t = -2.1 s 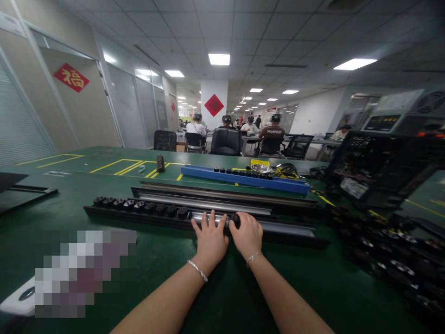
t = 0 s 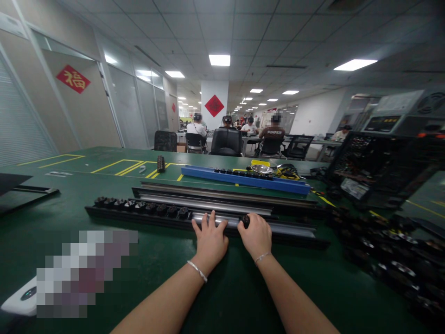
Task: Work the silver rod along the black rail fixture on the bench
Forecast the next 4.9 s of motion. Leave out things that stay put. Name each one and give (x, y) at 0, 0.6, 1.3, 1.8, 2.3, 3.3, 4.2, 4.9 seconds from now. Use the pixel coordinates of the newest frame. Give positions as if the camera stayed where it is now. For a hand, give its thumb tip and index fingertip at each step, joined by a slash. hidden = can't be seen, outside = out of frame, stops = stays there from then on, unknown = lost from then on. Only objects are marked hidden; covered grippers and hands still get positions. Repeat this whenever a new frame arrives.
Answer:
black socket module: (245, 221) (247, 221) (252, 220) (256, 221) (260, 221) (266, 222) (272, 222) (277, 223)
right hand: (243, 221)/(245, 218) (244, 221)/(249, 214) (251, 221)/(254, 211) (254, 222)/(259, 212) (258, 223)/(262, 212) (264, 223)/(269, 212) (269, 224)/(272, 214) (275, 225)/(277, 215)

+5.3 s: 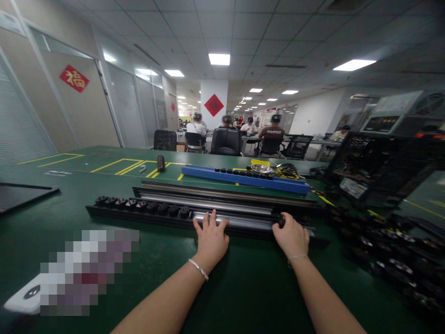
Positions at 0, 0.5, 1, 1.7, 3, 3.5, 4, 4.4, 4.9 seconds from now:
black socket module: (282, 222) (285, 222) (290, 223) (294, 225) (303, 226) (304, 226) (307, 226) (312, 227) (316, 228)
right hand: (279, 224)/(282, 215) (282, 224)/(286, 217) (285, 224)/(292, 219) (289, 225)/(293, 221) (296, 226)/(303, 222) (296, 224)/(306, 222) (299, 225)/(309, 222) (304, 226)/(310, 223) (307, 227)/(312, 223)

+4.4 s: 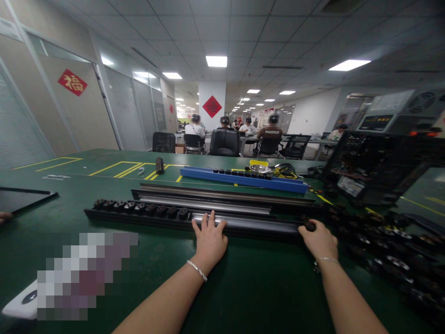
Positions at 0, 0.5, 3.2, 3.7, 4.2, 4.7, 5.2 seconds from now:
left hand: (223, 236)/(226, 224) (223, 236)/(226, 224) (217, 224)/(214, 214) (205, 219)/(200, 208) (194, 216)/(193, 205) (190, 215)/(191, 205) (190, 216)/(190, 205)

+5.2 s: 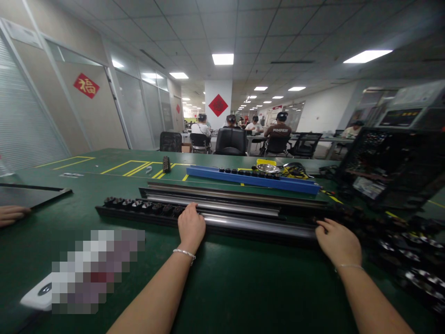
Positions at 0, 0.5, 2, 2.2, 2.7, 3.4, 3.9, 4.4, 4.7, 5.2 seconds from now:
left hand: (196, 215)/(196, 204) (197, 214)/(198, 204) (204, 216)/(202, 205) (205, 215)/(202, 205) stops
right hand: (320, 226)/(316, 223) (294, 226)/(290, 219) (298, 228)/(296, 222) stops

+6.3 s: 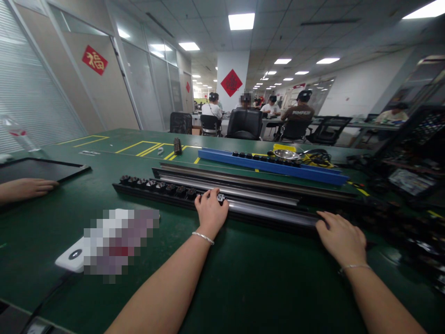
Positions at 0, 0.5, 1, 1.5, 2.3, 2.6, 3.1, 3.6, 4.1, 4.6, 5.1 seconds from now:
black socket module: (220, 199) (221, 198) (221, 198) (222, 199) (225, 199) (224, 200) (228, 201) (230, 201) (233, 202) (235, 202) (239, 204)
left hand: (224, 200)/(221, 190) (224, 200)/(221, 190) (225, 200)/(221, 191) (226, 200)/(221, 191) (229, 202)/(225, 191) (230, 202)/(218, 189) (233, 204)/(225, 193) (236, 205)/(227, 193) (237, 207)/(230, 194) (239, 207)/(233, 195) (243, 210)/(236, 197)

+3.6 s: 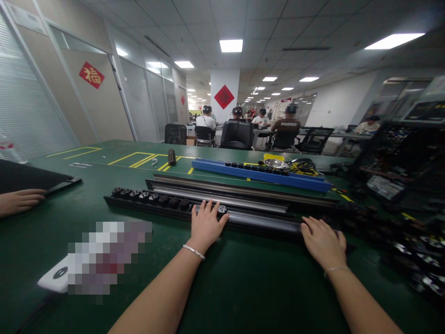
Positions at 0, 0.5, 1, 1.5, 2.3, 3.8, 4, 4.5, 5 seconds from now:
black socket module: (222, 211) (225, 211) (227, 212) (231, 213) hidden (236, 215) stops
right hand: (304, 224)/(303, 219) (305, 224)/(302, 219) (304, 224)/(302, 218) (304, 224)/(302, 218) (303, 224)/(301, 218) (301, 224)/(299, 218) (299, 224)/(297, 217) (299, 224)/(297, 218) (270, 229)/(268, 214)

